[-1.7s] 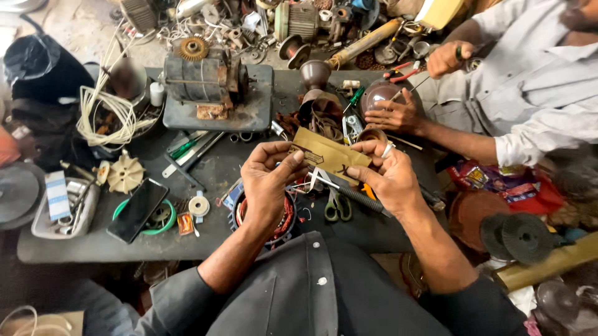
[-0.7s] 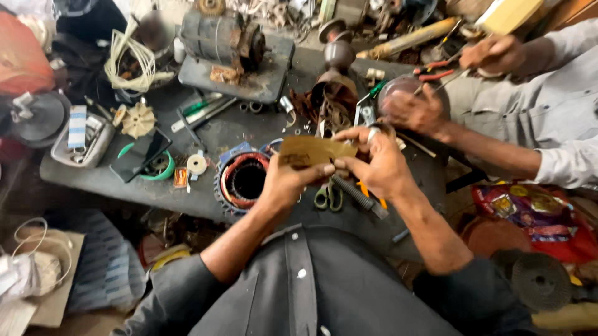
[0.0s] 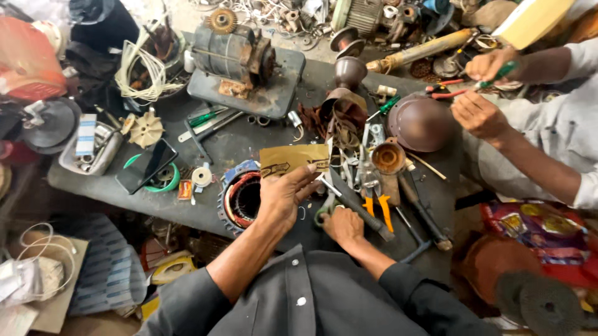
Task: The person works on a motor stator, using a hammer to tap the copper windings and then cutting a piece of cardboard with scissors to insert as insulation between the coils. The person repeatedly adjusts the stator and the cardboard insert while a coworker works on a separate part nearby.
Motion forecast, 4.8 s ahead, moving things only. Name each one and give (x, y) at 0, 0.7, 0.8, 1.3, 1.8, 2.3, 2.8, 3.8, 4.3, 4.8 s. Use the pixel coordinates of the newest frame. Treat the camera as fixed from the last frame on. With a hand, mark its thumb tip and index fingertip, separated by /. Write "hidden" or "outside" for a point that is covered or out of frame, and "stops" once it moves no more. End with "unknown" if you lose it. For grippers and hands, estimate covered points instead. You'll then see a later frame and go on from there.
tan printed cardboard piece: (293, 159) (295, 154) (288, 156) (288, 155) (287, 150) (317, 123) (337, 118) (351, 193) (342, 199) (340, 212)
green-handled scissors: (330, 201) (339, 205) (337, 206) (333, 209) (337, 213) (357, 210) (348, 184) (410, 156) (422, 159) (429, 169)
left hand: (309, 170)/(305, 162) (308, 160)/(304, 152) (305, 162)/(300, 155) (305, 162)/(303, 155) (302, 160)/(301, 153) (329, 135)/(330, 130) (349, 131)/(348, 118) (326, 205)/(350, 169) (320, 205)/(338, 188) (321, 217)/(346, 198)
right hand: (323, 221)/(335, 220) (324, 225)/(333, 224) (322, 229)/(333, 228) (325, 227)/(337, 229) (331, 214)/(336, 229) (328, 224)/(338, 226) (319, 198)/(326, 198) (356, 181)/(374, 165) (366, 180)/(383, 169) (370, 189)/(389, 177)

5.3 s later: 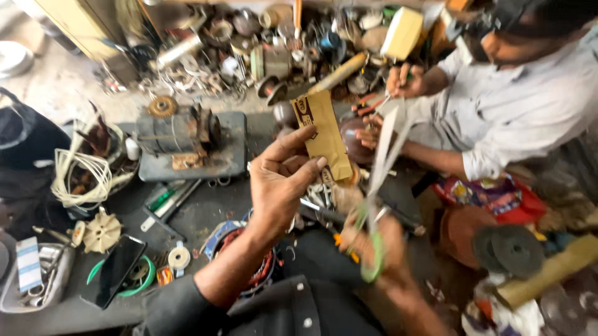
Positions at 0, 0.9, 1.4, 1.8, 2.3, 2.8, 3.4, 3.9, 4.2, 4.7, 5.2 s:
tan printed cardboard piece: (322, 133) (433, 104) (427, 106) (411, 113) (411, 132) (416, 164) (396, 197) (326, 166) (286, 176) (281, 163) (280, 156)
green-handled scissors: (372, 201) (421, 187) (412, 180) (407, 176) (412, 177) (421, 176) (428, 187) (382, 164) (352, 203) (340, 213) (337, 213)
left hand: (321, 161)/(311, 129) (435, 138)/(419, 103) (428, 137)/(418, 104) (411, 144)/(400, 110) (410, 162)/(402, 128) (409, 198)/(410, 160) (387, 219)/(393, 186) (332, 182)/(321, 163) (306, 183)/(288, 169) (302, 181)/(280, 155) (298, 178)/(281, 147)
right hand: (343, 227)/(346, 218) (407, 218)/(408, 213) (402, 209)/(403, 205) (402, 199)/(403, 196) (403, 198)/(406, 198) (412, 204)/(419, 204) (430, 204)/(442, 204) (367, 202)/(368, 190) (343, 232)/(358, 216) (327, 237)/(345, 226) (332, 224)/(351, 230)

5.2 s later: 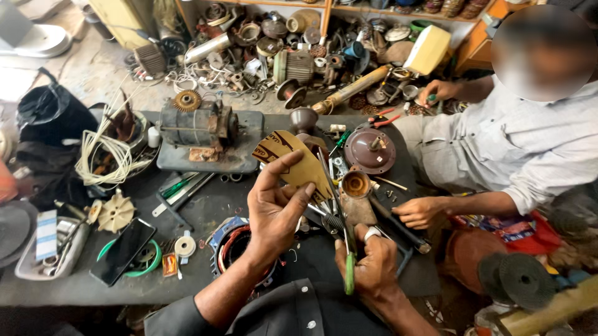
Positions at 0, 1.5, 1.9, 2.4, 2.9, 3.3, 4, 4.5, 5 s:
tan printed cardboard piece: (293, 164) (319, 192) (319, 202) (316, 207) (320, 213) (315, 186) (314, 192) (315, 195) (318, 204)
green-handled scissors: (345, 229) (360, 218) (368, 223) (366, 230) (378, 224) (350, 229) stops
left hand: (309, 189)/(296, 156) (315, 214)/(331, 178) (313, 222)/(331, 190) (309, 228)/(331, 199) (314, 231)/(333, 202) (317, 206)/(322, 179) (314, 213)/(320, 184) (316, 217)/(322, 186) (318, 223)/(325, 193)
right hand: (339, 240)/(358, 249) (357, 232)/(368, 232) (366, 239)/(379, 234) (362, 243)/(377, 233) (369, 235)/(383, 236) (340, 250)/(361, 240) (338, 246)/(360, 239) (342, 242)/(357, 236) (345, 240)/(361, 231)

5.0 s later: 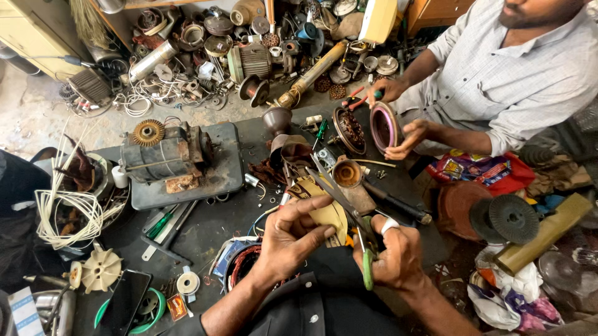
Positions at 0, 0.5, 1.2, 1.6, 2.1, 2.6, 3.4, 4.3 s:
tan printed cardboard piece: (325, 213) (325, 212) (327, 215) (325, 211) (338, 224) (366, 231) (385, 233) (323, 207)
green-handled scissors: (359, 227) (359, 227) (363, 226) (367, 226) (383, 235) (415, 236) (428, 223) (302, 217)
left hand: (329, 231)/(329, 199) (327, 234)/(330, 201) (329, 236)/(332, 202) (328, 233)/(329, 196) (339, 244)/(339, 201) (370, 253)/(367, 210) (396, 256)/(380, 213) (299, 234)/(280, 229)
right hand: (358, 239)/(372, 227) (356, 241)/(373, 227) (356, 240)/(377, 230) (362, 238)/(375, 236) (365, 242)/(379, 235) (381, 241)/(393, 235) (387, 236)/(397, 223) (323, 201)/(321, 198)

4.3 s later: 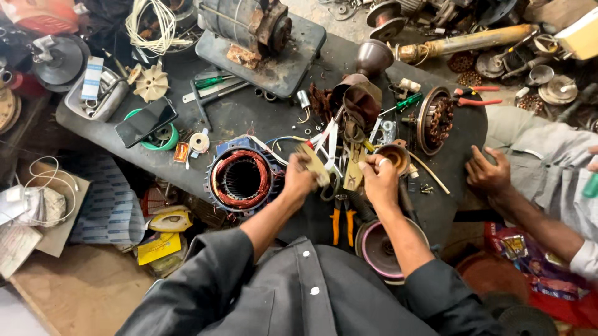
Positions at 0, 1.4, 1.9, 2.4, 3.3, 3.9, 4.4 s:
tan printed cardboard piece: (354, 168) (308, 189) (301, 191) (263, 176) (246, 165) (254, 168) (249, 168)
tan cardboard offcut: (314, 164) (279, 150) stops
left hand: (317, 173)/(306, 156) (298, 189)/(302, 182) (290, 198)/(293, 183) (248, 174)/(255, 170) (230, 156)/(226, 146) (243, 162)/(242, 157) (240, 160)/(242, 154)
right hand: (360, 163)/(361, 160) (322, 188)/(313, 183) (312, 195)/(307, 184) (273, 174)/(267, 172) (258, 176)/(264, 165) (270, 178)/(272, 171) (267, 170)/(264, 166)

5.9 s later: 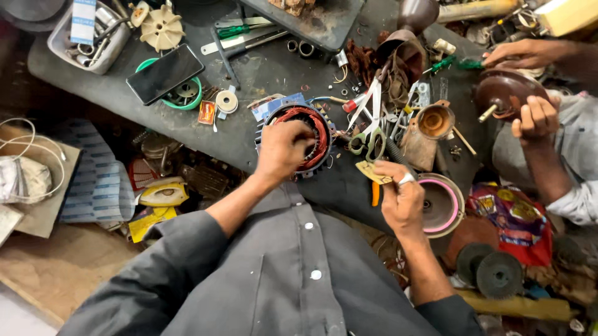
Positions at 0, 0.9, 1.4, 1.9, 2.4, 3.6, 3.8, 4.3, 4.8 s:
tan printed cardboard piece: (373, 173) (341, 167) (343, 171) (360, 168) (344, 159) (320, 157) (326, 150) (299, 169) (306, 168)
blue motor stator with copper windings: (297, 138) (293, 139) (294, 142) (293, 135) (295, 141) (291, 134) (288, 136) (287, 131) (290, 137)
left hand: (314, 142)/(314, 136) (307, 135)/(323, 135) (316, 135)/(327, 132) (341, 145)/(342, 136) (298, 139)/(302, 137) (293, 130)/(292, 125) (294, 132)/(292, 126) (293, 136)/(293, 129) (280, 173)/(282, 158)
right hand: (387, 177)/(379, 168) (357, 175)/(343, 157) (356, 174)/(348, 165) (368, 170)/(363, 164) (358, 163)/(348, 150) (334, 143)/(319, 140) (331, 138)/(320, 136) (317, 155)/(306, 152) (321, 158)/(309, 157)

